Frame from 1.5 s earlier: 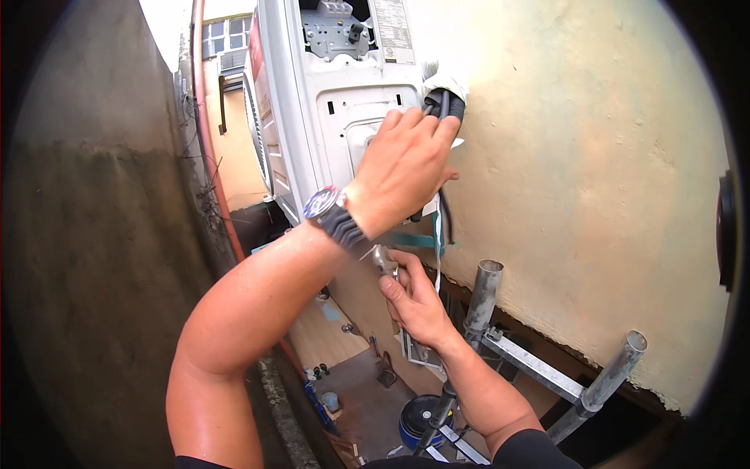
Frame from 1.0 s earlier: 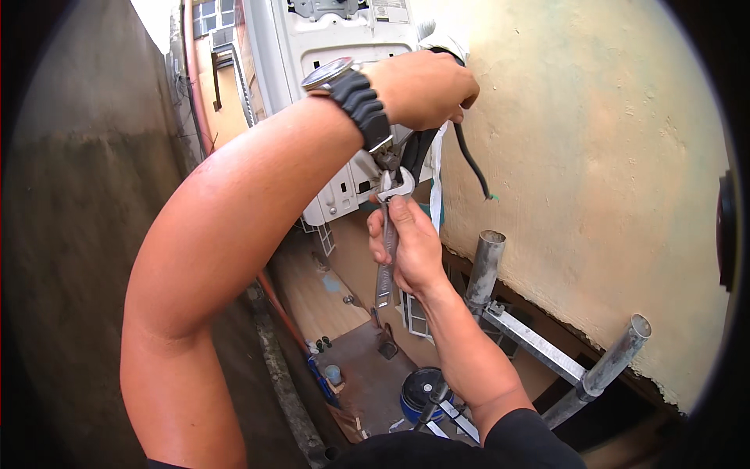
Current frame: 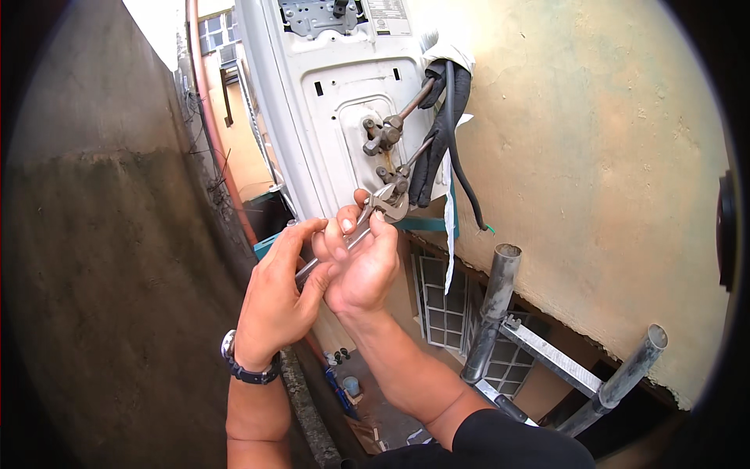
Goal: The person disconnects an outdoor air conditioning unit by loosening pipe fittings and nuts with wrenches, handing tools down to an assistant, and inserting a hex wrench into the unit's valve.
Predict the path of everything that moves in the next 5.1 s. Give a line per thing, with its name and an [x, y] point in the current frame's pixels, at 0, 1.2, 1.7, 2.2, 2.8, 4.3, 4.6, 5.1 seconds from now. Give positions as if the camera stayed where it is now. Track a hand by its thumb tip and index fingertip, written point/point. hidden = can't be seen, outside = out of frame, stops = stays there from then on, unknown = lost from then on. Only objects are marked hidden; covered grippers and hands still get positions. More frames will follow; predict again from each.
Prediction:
adjustable wrench: [355, 232] [371, 230] [380, 199] [328, 164] [335, 158] [393, 140] [388, 135] [371, 106]
small valve cap: [371, 148] [371, 148] [371, 148] hidden hidden [356, 154] stops
left hand: [333, 265]/[320, 222] [359, 268]/[338, 236] [357, 262]/[339, 231] [285, 168]/[282, 157] [294, 170]/[284, 154] [373, 162]/[364, 153] [374, 158]/[364, 151] [380, 161]/[363, 141]
right hand: [380, 213]/[357, 193] [392, 211]/[366, 197] [392, 187]/[361, 179] [362, 146]/[329, 126] [366, 144]/[341, 126] [407, 162]/[430, 155] [410, 165]/[424, 162] [386, 120]/[422, 95]

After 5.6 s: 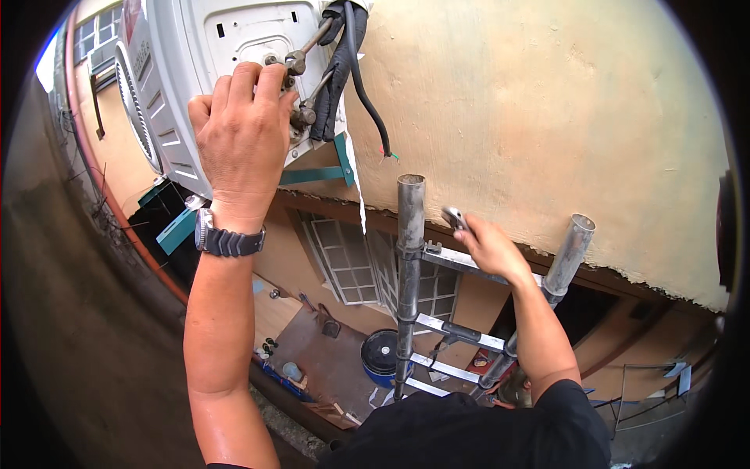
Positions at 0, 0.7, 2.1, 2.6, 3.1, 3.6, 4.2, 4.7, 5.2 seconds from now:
adjustable wrench: [457, 222] [471, 264] [475, 266] [486, 265] [482, 239] outside hidden hidden hidden
small valve cap: [285, 82] [266, 88] [270, 87] hidden hidden hidden hidden hidden hidden
left hand: [288, 88]/[272, 75] [267, 95]/[265, 80] [271, 92]/[266, 74] [284, 95]/[279, 84] [282, 100]/[274, 94] [271, 105]/[274, 85] [283, 104]/[274, 85] [281, 103]/[274, 82] [287, 102]/[274, 95]
right hand: [457, 232]/[464, 230] [475, 270]/[474, 252] [482, 270]/[482, 260] [491, 266]/[490, 261] [489, 252]/[491, 241] outside outside outside outside

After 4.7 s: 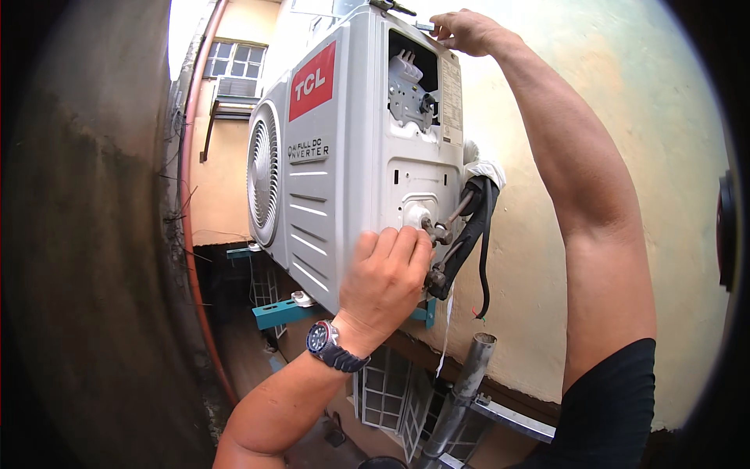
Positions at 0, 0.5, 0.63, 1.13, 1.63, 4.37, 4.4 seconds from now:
adjustable wrench: [436, 38] [456, 44] [469, 41] [469, 41] [469, 41] hidden hidden
metal flaring bar with holes: [393, 6] [393, 6] [393, 6] outside [377, 3] outside outside
left hand: [424, 254]/[424, 236] [428, 255]/[422, 247] [426, 254]/[419, 247] [423, 256]/[422, 249] [421, 252]/[419, 243] outside outside
right hand: [443, 39]/[434, 31] [444, 44]/[443, 30] [411, 16]/[412, 0] [370, 8]/[370, 5] outside outside/[402, 449] outside/[403, 453]

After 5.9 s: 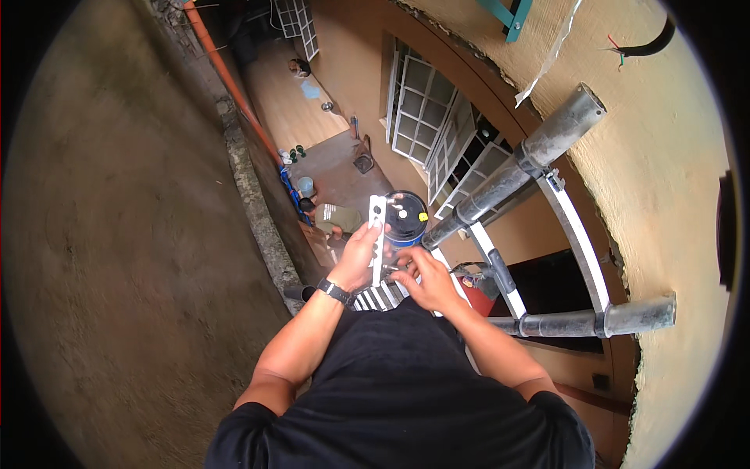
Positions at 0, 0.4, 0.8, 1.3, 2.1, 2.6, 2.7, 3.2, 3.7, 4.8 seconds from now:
metal flaring bar with holes: [377, 239] [380, 236] [393, 242] [395, 265] [369, 244] [351, 250] [351, 253] [349, 242] [340, 244] hidden
thin hex key: hidden hidden hidden hidden hidden hidden hidden [392, 335] [369, 316] hidden
left hand: [378, 222]/[389, 230] [380, 219]/[392, 225] [394, 228]/[403, 232] [398, 247]/[404, 256] [369, 242]/[373, 243] [347, 244]/[354, 246] [347, 247]/[352, 251] [378, 321]/[381, 317] [363, 311]/[365, 310] [371, 176]/[378, 166]
right hand: [397, 268]/[404, 253] [400, 265]/[403, 252] [406, 272]/[407, 259] [406, 287]/[411, 281] [379, 258]/[386, 268] [359, 254]/[363, 263] [355, 253]/[358, 259] [350, 242]/[350, 241] [336, 247]/[343, 244] [407, 207]/[405, 195]

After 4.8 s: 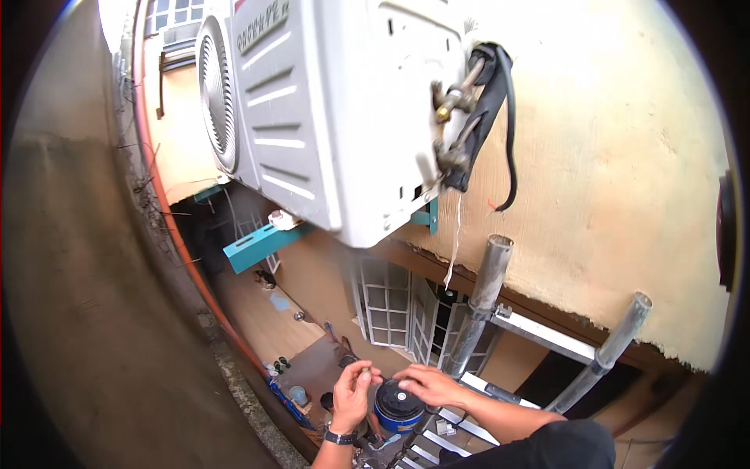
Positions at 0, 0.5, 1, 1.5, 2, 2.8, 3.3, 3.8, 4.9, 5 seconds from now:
small metal flaring yoke: [503, 312] [503, 312] [503, 312] [503, 312] [503, 312] [503, 312] [503, 312] [494, 312] [517, 430] [523, 424]
left hand: [367, 374]/[369, 365] [429, 318]/[428, 301] [383, 263]/[399, 258] [376, 446]/[381, 449] outside outside outside [386, 439]/[386, 437] [522, 430]/[518, 424] [519, 433]/[516, 427]
right hand: [401, 386]/[396, 379] [473, 331]/[470, 311] [464, 334]/[461, 320] [509, 437]/[509, 432] outside outside [507, 319]/[514, 300] [499, 317]/[499, 302] [524, 432]/[526, 425] [523, 434]/[525, 430]

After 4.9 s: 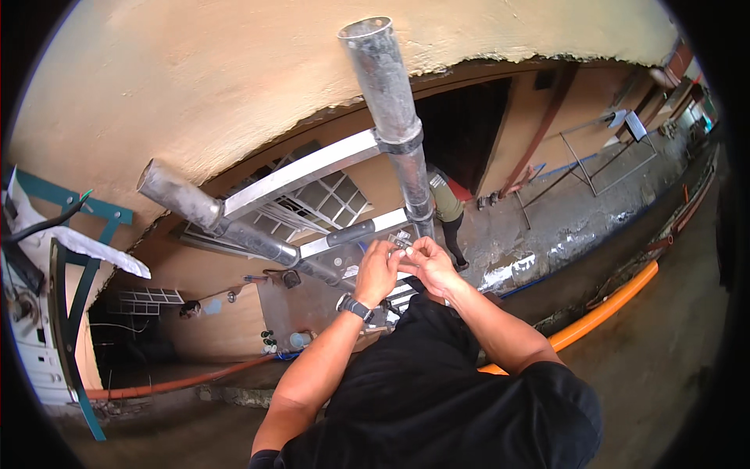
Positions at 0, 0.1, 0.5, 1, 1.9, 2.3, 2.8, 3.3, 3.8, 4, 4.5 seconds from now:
small metal flaring yoke: [400, 252] [400, 241] [409, 253] [453, 255] [475, 255] hidden hidden hidden hidden hidden hidden
thin hex key: hidden hidden hidden [385, 278] hidden hidden [379, 294] [359, 303] hidden hidden hidden
left hand: [401, 253]/[393, 249] [403, 255]/[396, 250] [408, 264]/[399, 259] [388, 283]/[382, 279] [335, 353]/[334, 356] [347, 339]/[351, 342] [369, 307]/[374, 305] [363, 306]/[370, 305] [361, 301]/[367, 297] [346, 299]/[352, 293] [143, 384]/[136, 380]
right hand: [409, 249]/[406, 239] [411, 250]/[410, 243] [412, 258]/[414, 248] [456, 248]/[459, 243] [473, 249]/[481, 249] [469, 276]/[468, 273] [464, 274]/[464, 275] [467, 278]/[466, 279] [466, 275]/[464, 276] [463, 268]/[460, 268] [437, 246]/[434, 246]

